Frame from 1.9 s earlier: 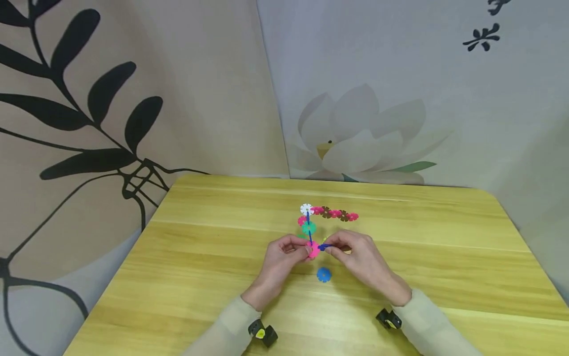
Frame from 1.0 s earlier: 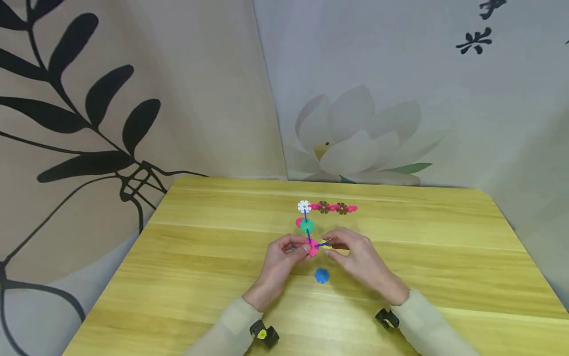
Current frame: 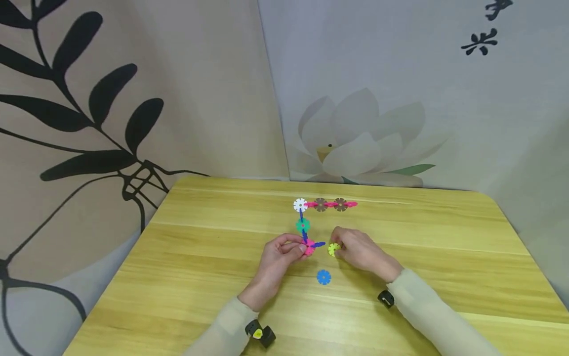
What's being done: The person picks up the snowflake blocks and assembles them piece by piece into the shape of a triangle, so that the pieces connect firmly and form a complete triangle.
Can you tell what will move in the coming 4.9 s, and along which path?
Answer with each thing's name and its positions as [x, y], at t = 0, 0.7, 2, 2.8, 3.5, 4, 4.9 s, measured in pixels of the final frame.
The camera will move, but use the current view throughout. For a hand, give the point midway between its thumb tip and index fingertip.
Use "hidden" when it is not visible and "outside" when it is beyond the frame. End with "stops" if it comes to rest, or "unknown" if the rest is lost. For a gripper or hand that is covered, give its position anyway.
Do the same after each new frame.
multicolored snowflake block chain: [303, 225] [306, 228] [304, 234] [304, 229] [296, 224] [291, 223] [296, 227]
yellow snowflake block: [333, 249] [339, 247] [331, 251] [329, 247] [321, 241] [316, 241] [321, 245]
light blue snowflake block: [324, 277] [324, 277] [324, 277] [324, 277] [324, 277] [322, 277] [335, 273]
right hand: [329, 249] [334, 246] [328, 252] [329, 246] [327, 270] [316, 277] [327, 273]

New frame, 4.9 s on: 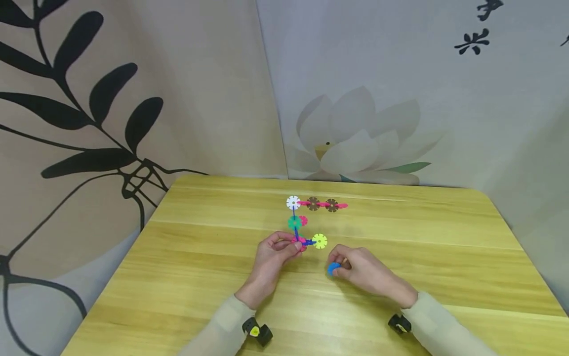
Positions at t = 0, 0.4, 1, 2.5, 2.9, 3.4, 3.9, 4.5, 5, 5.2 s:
multicolored snowflake block chain: [295, 223] [299, 225] [302, 229] [303, 228] [302, 226] [304, 230] [296, 240] [268, 239] [254, 240] [251, 240]
yellow snowflake block: [320, 241] [324, 241] [326, 246] [328, 245] [327, 244] [327, 246] [321, 253] [296, 252] [279, 256] [276, 255]
light blue snowflake block: [333, 268] [344, 249] [343, 244] [338, 244] [338, 243] [342, 244] [335, 250] [307, 249] [290, 254] [287, 252]
left hand: [293, 242] [297, 243] [299, 247] [302, 249] [300, 246] [303, 248] [299, 239] [272, 237] [256, 237] [254, 237]
right hand: [326, 268] [337, 250] [337, 246] [333, 246] [330, 243] [324, 245] [318, 253] [310, 240] [291, 241] [285, 240]

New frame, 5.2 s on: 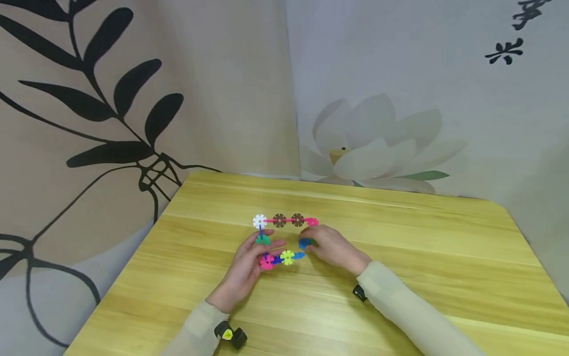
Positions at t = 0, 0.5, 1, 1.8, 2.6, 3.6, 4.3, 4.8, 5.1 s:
multicolored snowflake block chain: [263, 240] [264, 239] [278, 237] [291, 232] [299, 233] [296, 234] [293, 235] stops
yellow snowflake block: [287, 257] [288, 257] [304, 256] [317, 253] [322, 256] [323, 254] [321, 256] stops
light blue snowflake block: [299, 255] [300, 255] [315, 255] [328, 252] [334, 256] [335, 252] [332, 253] stops
light blue snowflake block: [304, 243] [307, 248] [325, 247] [345, 249] [344, 250] [346, 248] [343, 250] [340, 251] [338, 252]
left hand: [266, 237] [267, 236] [282, 234] [295, 230] [309, 235] [308, 232] [310, 234] stops
right hand: [297, 243] [298, 249] [317, 249] [338, 250] [337, 250] [339, 248] [336, 251] stops

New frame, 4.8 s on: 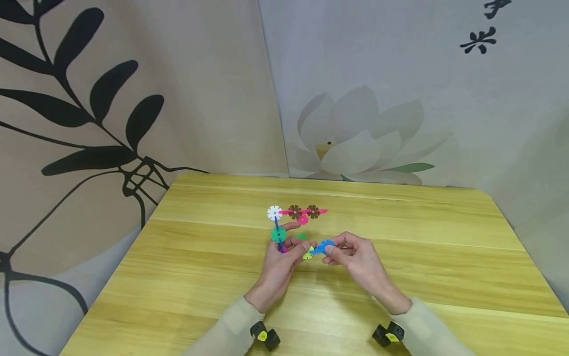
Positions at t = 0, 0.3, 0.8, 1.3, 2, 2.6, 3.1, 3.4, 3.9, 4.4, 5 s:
multicolored snowflake block chain: [278, 235] [278, 234] [264, 232] [255, 231] [253, 232] [263, 232] [269, 233] [271, 234] stops
yellow snowflake block: [308, 253] [306, 253] [291, 249] [282, 247] [280, 248] [290, 251] [296, 251] [298, 251] [300, 252] stops
light blue snowflake block: [318, 250] [317, 250] [301, 245] [292, 244] [291, 244] [301, 246] [306, 247] [308, 248] [310, 249] stops
light blue snowflake block: [327, 246] [326, 247] [311, 242] [302, 240] [301, 241] [311, 243] [315, 244] [318, 245] stops
green snowflake block: [301, 237] [301, 237] [301, 237] hidden hidden [319, 244] [329, 241] stops
left hand: [298, 234] [298, 235] [284, 234] [274, 232] [272, 233] [283, 235] [288, 235] [290, 236] stops
right hand: [321, 248] [322, 246] [318, 237] [301, 239] [298, 244] [313, 244] [324, 240] [328, 239] stops

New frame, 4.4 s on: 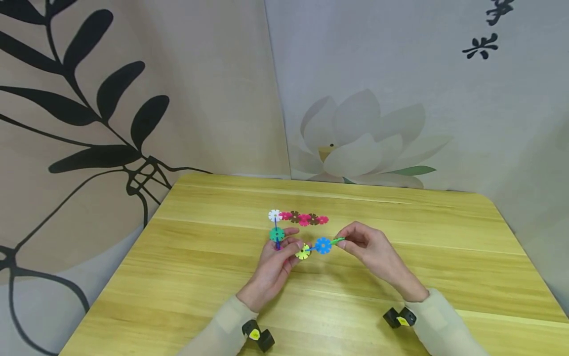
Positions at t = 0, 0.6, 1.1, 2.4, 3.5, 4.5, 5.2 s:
multicolored snowflake block chain: [277, 235] [278, 235] [278, 235] [257, 235] [252, 236] [263, 236] [269, 236]
yellow snowflake block: [304, 252] [305, 252] [304, 253] [283, 250] [279, 252] [290, 253] [295, 252]
light blue snowflake block: [313, 248] [315, 248] [314, 249] [293, 247] [288, 248] [300, 249] [305, 249]
light blue snowflake block: [323, 245] [324, 245] [323, 246] [303, 244] [298, 245] [309, 246] [315, 246]
green snowflake block: [337, 240] [336, 241] [335, 243] [314, 240] [309, 241] [321, 243] [326, 243]
pink snowflake block: [303, 222] [303, 222] [303, 222] [303, 222] [304, 221] [331, 224] [342, 233]
left hand: [294, 237] [296, 238] [296, 237] [274, 236] [270, 238] [281, 239] [286, 239]
right hand: [332, 241] [331, 243] [329, 244] [309, 224] [298, 223] [324, 224] [337, 232]

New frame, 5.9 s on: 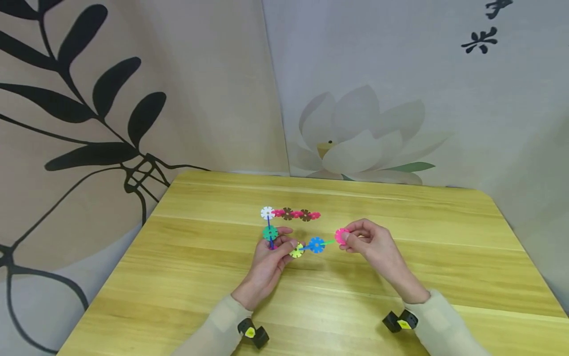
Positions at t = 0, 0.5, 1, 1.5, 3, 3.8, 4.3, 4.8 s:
multicolored snowflake block chain: [270, 233] [272, 233] [272, 234] [271, 235] [276, 231] [284, 234] [292, 244] [298, 264]
yellow snowflake block: [297, 251] [298, 251] [301, 250] [300, 251] [306, 245] [313, 245] [322, 250] [327, 262]
light blue snowflake block: [308, 247] [308, 247] [310, 247] [309, 248] [315, 241] [322, 240] [330, 244] [334, 254]
light blue snowflake block: [317, 244] [318, 244] [319, 243] [319, 244] [324, 237] [330, 237] [339, 238] [341, 246]
green snowflake block: [329, 242] [330, 242] [331, 240] [330, 241] [335, 234] [341, 232] [348, 233] [349, 238]
pink snowflake block: [341, 236] [340, 237] [340, 236] [339, 236] [345, 227] [350, 227] [356, 227] [356, 231]
left hand: [289, 237] [290, 236] [292, 236] [290, 237] [295, 233] [303, 234] [299, 244] [287, 227]

